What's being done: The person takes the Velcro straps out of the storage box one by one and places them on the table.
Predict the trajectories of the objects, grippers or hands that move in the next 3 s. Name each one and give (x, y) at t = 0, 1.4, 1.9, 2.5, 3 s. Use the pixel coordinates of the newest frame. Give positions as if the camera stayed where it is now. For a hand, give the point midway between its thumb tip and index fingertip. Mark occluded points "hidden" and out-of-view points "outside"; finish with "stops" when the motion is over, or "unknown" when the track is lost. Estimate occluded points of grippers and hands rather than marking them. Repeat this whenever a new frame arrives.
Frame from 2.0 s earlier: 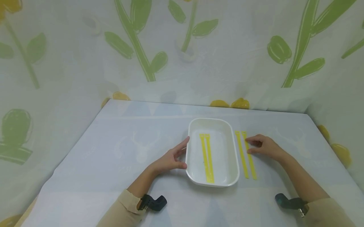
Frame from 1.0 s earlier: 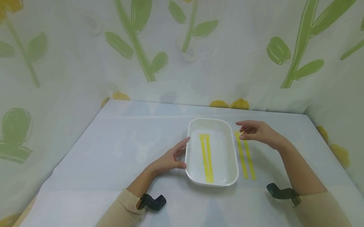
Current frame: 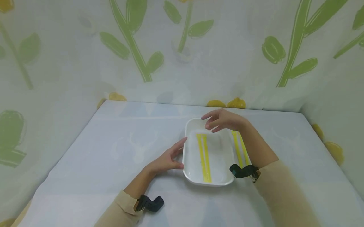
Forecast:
yellow Velcro strap: (202, 158) (192, 156) (193, 156) (191, 154) (196, 150)
right hand: (203, 124) (192, 138) (189, 140) (188, 138) (188, 131)

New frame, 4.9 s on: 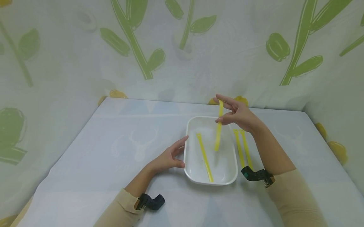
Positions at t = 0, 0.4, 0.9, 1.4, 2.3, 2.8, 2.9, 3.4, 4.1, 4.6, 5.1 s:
yellow Velcro strap: (220, 126) (228, 129) (243, 134) (258, 140) (261, 154) (257, 155) (256, 154) stops
right hand: (217, 108) (225, 111) (240, 115) (254, 122) (257, 138) (253, 138) (252, 139) (251, 141) (251, 144) (250, 141) (248, 135)

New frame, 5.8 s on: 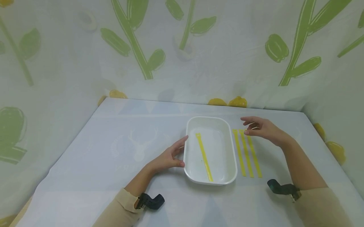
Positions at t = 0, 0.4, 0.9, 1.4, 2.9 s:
right hand: (242, 126) (235, 125) (223, 120) (204, 120) (198, 141)

